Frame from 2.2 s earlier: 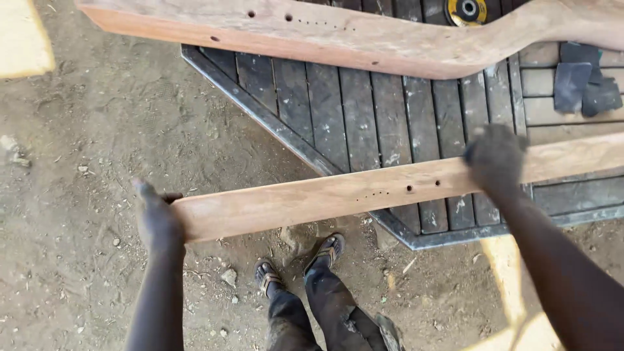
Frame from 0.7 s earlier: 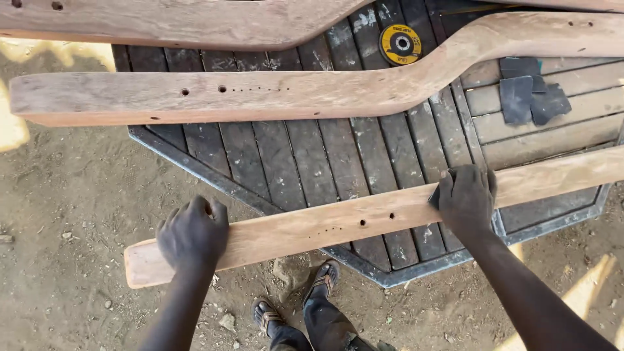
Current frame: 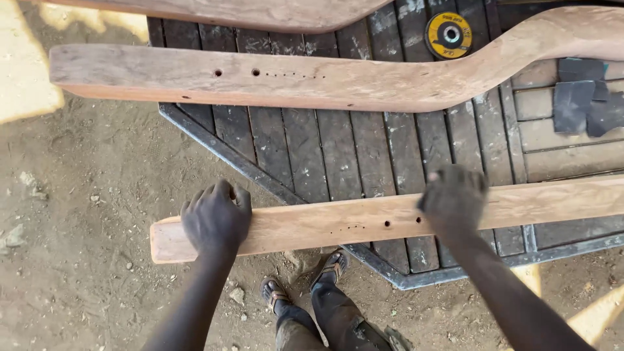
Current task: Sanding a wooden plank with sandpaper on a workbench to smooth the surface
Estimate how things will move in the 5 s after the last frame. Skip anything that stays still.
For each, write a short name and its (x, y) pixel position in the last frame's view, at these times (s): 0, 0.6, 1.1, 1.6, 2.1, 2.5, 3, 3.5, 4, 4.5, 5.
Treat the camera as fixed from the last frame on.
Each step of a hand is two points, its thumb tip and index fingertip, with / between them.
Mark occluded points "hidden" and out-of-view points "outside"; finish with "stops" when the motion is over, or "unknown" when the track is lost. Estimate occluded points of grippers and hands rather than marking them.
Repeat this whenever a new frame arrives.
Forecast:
long straight wooden plank: (414, 215) (437, 215) (445, 216) (426, 209) (458, 212) (459, 214) (453, 214) (414, 218) (409, 235) (418, 233) (509, 217)
dark sandpaper piece: (429, 200) (463, 198) (359, 197) (269, 195) (511, 193) (375, 208) (321, 217) (446, 206) (152, 238) (272, 215) (304, 214)
left hand: (237, 189)/(232, 202) (236, 188)/(231, 200) (233, 190)/(225, 204) (231, 189)/(225, 202) (230, 192)/(225, 205) (229, 190)/(225, 206) (237, 187)/(230, 199) (198, 194)/(184, 187) (130, 221)/(175, 219) (167, 218)/(174, 230) (247, 233)/(228, 206)
right hand: (421, 184)/(433, 186) (450, 174)/(459, 176) (355, 176)/(369, 174) (269, 183)/(281, 171) (510, 179)/(521, 172) (369, 191)/(379, 185) (329, 203)/(337, 198) (449, 230)/(445, 195) (170, 249)/(162, 218) (265, 224)/(272, 207) (301, 230)/(305, 199)

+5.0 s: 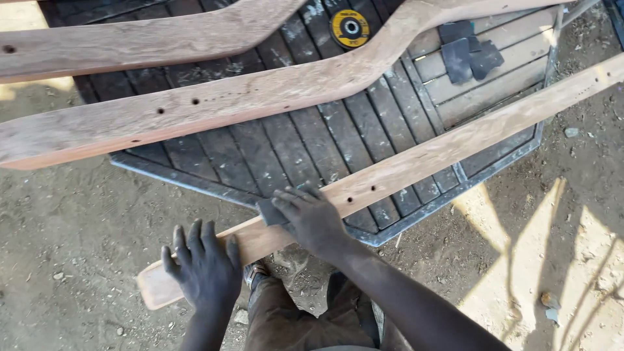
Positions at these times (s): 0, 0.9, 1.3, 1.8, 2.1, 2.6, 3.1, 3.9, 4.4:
long straight wooden plank: (429, 158) (459, 154) (482, 148) (462, 154) (447, 163) (449, 160) (464, 155) (486, 146) (485, 146)
dark sandpaper piece: (278, 209) (469, 138) (436, 144) (501, 134) (414, 186) (391, 202) (420, 166) (540, 121) (521, 135)
left hand: (234, 240)/(209, 224) (374, 192)/(365, 158) (377, 192)/(366, 158) (377, 189)/(368, 165) (376, 211)/(360, 182) (366, 208)/(361, 181) (361, 215)/(337, 184) (480, 171)/(478, 134) (484, 170)/(476, 137)
right hand: (279, 223)/(275, 196) (468, 151)/(467, 131) (434, 155)/(435, 143) (487, 149)/(493, 137) (413, 200)/(407, 185) (394, 210)/(394, 197) (415, 175)/(414, 152) (535, 127)/(528, 115) (518, 144)/(523, 127)

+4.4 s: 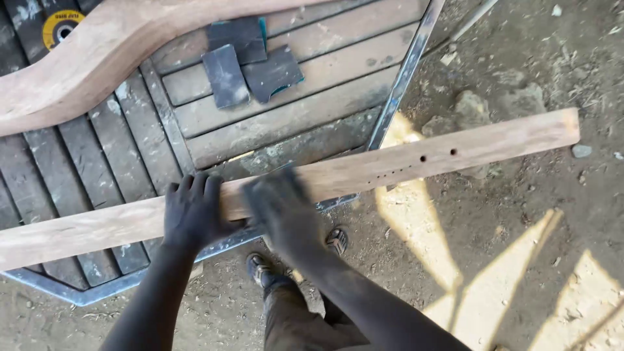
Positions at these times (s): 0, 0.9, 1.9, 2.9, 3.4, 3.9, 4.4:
long straight wooden plank: (239, 199) (228, 203) (217, 202) (229, 201) (236, 202) (276, 190) (333, 174)
dark sandpaper piece: (265, 193) (402, 170) (325, 181) (389, 182) (441, 167) (496, 151) (484, 146)
left hand: (227, 232)/(218, 187) (230, 230)/(213, 190) (231, 230)/(211, 192) (240, 228)/(213, 192) (219, 227)/(212, 193) (241, 226)/(215, 183) (379, 193)/(359, 148)
right hand: (262, 204)/(262, 183) (383, 181)/(386, 163) (327, 205)/(325, 177) (375, 198)/(372, 176) (409, 185)/(424, 162) (482, 158)/(479, 146) (476, 163)/(465, 142)

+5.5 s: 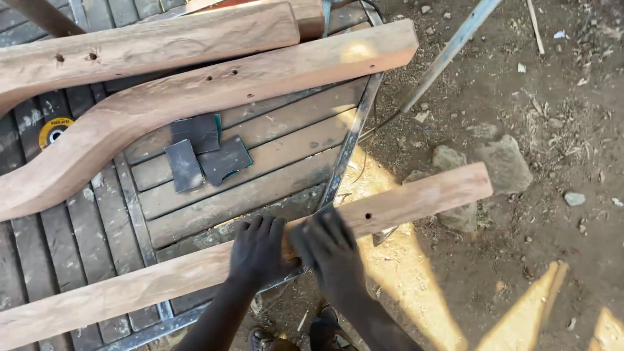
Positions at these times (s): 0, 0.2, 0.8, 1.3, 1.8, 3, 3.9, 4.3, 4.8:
long straight wooden plank: (219, 263) (218, 262) (228, 263) (238, 258) (251, 255) (189, 278) (206, 247) (212, 239) (208, 240)
dark sandpaper piece: (317, 229) (433, 189) (317, 232) (340, 235) (413, 211) (324, 255) (424, 197) (398, 180) (381, 167)
left hand: (304, 262)/(285, 227) (303, 263)/(285, 222) (292, 266)/(286, 222) (304, 264)/(289, 221) (309, 258)/(286, 226) (290, 273)/(288, 235) (322, 194)/(297, 195) (318, 186)/(295, 188) (317, 184)/(294, 187)
right hand: (323, 244)/(312, 225) (421, 196)/(413, 182) (319, 258)/(313, 230) (337, 257)/(327, 236) (425, 221)/(411, 203) (323, 273)/(324, 241) (394, 198)/(426, 191) (372, 182)/(407, 171) (366, 169)/(385, 154)

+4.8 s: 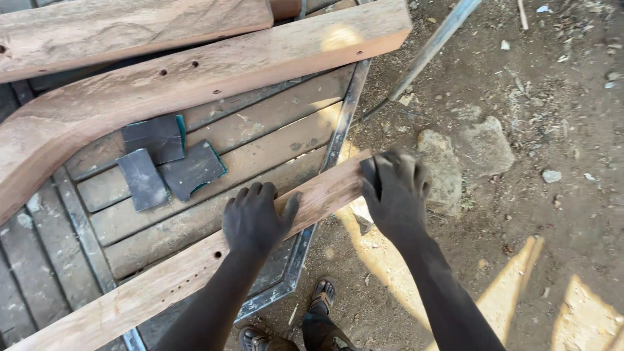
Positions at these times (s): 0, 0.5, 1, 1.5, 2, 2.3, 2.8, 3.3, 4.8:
dark sandpaper piece: (372, 174) (371, 181) (362, 176) (332, 200) (373, 183) (361, 189) (376, 185) (359, 196) (378, 191)
left hand: (300, 196)/(275, 200) (299, 196)/(273, 201) (286, 189)/(272, 202) (278, 190)/(268, 200) (277, 191)/(269, 199) (276, 189)/(267, 199) (276, 191)/(269, 199) (278, 190)/(269, 199) (296, 194)/(271, 203)
right hand: (356, 178)/(375, 159) (362, 229)/(364, 183) (359, 212)/(345, 182) (351, 231)/(327, 201) (368, 221)/(357, 188) (364, 225)/(348, 193) (373, 222)/(355, 188) (368, 227)/(347, 196) (373, 219)/(367, 184)

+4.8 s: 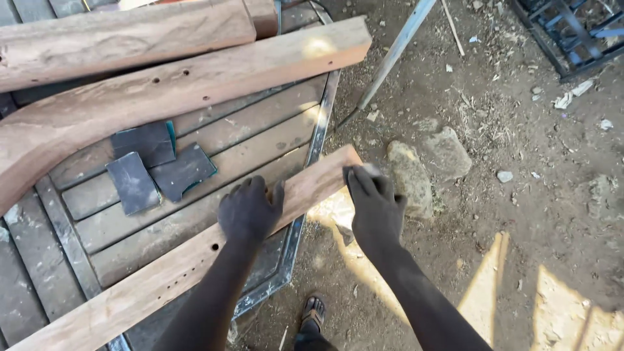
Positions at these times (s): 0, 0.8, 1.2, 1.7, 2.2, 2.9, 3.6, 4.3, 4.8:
long straight wooden plank: (171, 272) (168, 271) (170, 272) (174, 266) (176, 263) (164, 272) (190, 257) (213, 237) (211, 240)
dark sandpaper piece: (359, 175) (355, 155) (353, 151) (319, 196) (363, 161) (322, 192) (330, 191) (342, 162) (329, 188)
left hand: (286, 182)/(262, 195) (281, 184)/(261, 195) (265, 179)/(257, 192) (262, 170)/(251, 184) (259, 169)/(249, 187) (275, 180)/(258, 187) (296, 213)/(279, 170) stops
right hand: (358, 202)/(349, 171) (357, 191)/(349, 154) (344, 184)/(330, 156) (333, 226)/(310, 198) (354, 210)/(344, 170) (312, 223)/(311, 185) (304, 217)/(312, 184) (325, 180)/(329, 155) (315, 199)/(320, 174)

